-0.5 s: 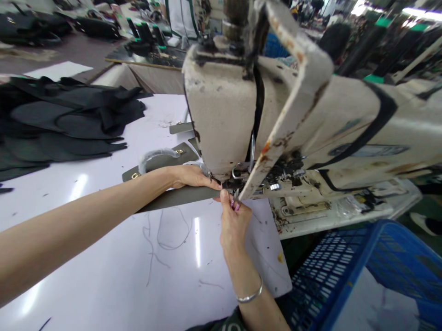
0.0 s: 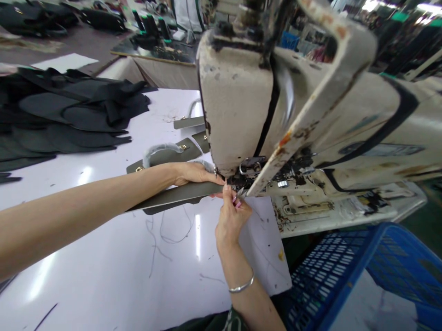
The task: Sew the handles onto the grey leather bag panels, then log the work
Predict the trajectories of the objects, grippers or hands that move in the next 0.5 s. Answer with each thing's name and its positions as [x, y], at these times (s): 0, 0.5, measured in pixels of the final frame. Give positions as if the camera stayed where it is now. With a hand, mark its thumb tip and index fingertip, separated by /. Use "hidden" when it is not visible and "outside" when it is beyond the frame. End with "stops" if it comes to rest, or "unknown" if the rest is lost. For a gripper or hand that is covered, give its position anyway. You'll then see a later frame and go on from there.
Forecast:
grey leather bag panel with wrapped handle: [178, 196] [182, 237]

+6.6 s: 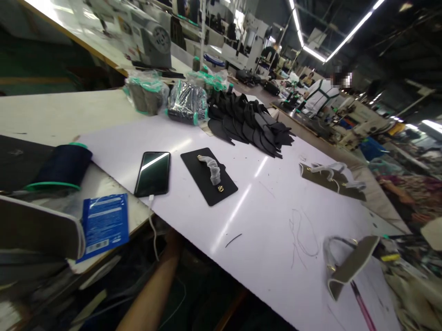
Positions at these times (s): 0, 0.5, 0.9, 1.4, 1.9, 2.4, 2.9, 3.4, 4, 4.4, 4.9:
spiral notebook with bear cover: hidden [208, 281] outside [304, 275] [295, 272] [287, 265] [292, 264] [295, 266] [307, 257] [301, 252] [301, 252]
black and white pen: hidden hidden hidden hidden hidden hidden hidden [297, 246] [307, 243] [301, 223] [305, 226]

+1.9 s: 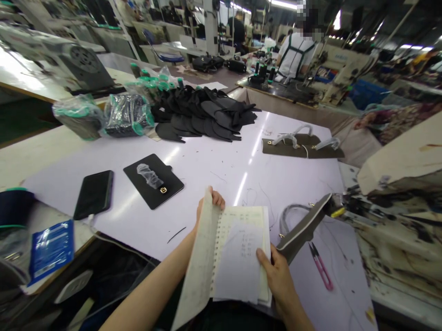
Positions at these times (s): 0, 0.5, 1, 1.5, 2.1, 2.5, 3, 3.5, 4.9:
spiral notebook with bear cover: [231, 255] [222, 249] [221, 249] [222, 250] [228, 239] [226, 236] stops
black and white pen: hidden hidden hidden [242, 227] [253, 222] [254, 203] [255, 205] [256, 207] [234, 209]
right hand: [261, 247]/[256, 240] [272, 241]/[278, 225] [275, 238]/[275, 225] [261, 241]/[268, 222] [257, 218]/[259, 207] [254, 203]/[256, 204] [254, 205]/[252, 205] [254, 210]/[253, 199] [222, 205]/[227, 202]

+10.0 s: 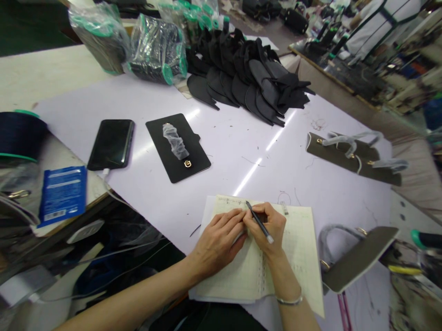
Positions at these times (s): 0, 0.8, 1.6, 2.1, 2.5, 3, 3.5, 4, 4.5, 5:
black and white pen: [260, 222] [260, 226] [261, 227] [261, 226] [261, 226] [269, 221] [274, 220] [258, 227] [232, 235] [238, 235]
left hand: [243, 235]/[249, 222] [242, 234]/[249, 220] [242, 234]/[249, 222] [242, 234]/[249, 222] [243, 234]/[249, 224] [245, 235]/[250, 224] [247, 235]/[251, 226] [222, 237]/[229, 229] [218, 241]/[224, 232] [217, 242]/[223, 237]
right hand: [250, 213]/[252, 213] [250, 217]/[253, 218] [250, 217]/[253, 219] [251, 218]/[254, 221] [251, 216]/[255, 220] [256, 212]/[261, 216] [262, 210]/[268, 212] [242, 217]/[248, 216] [223, 224]/[225, 222] [225, 225]/[228, 221]

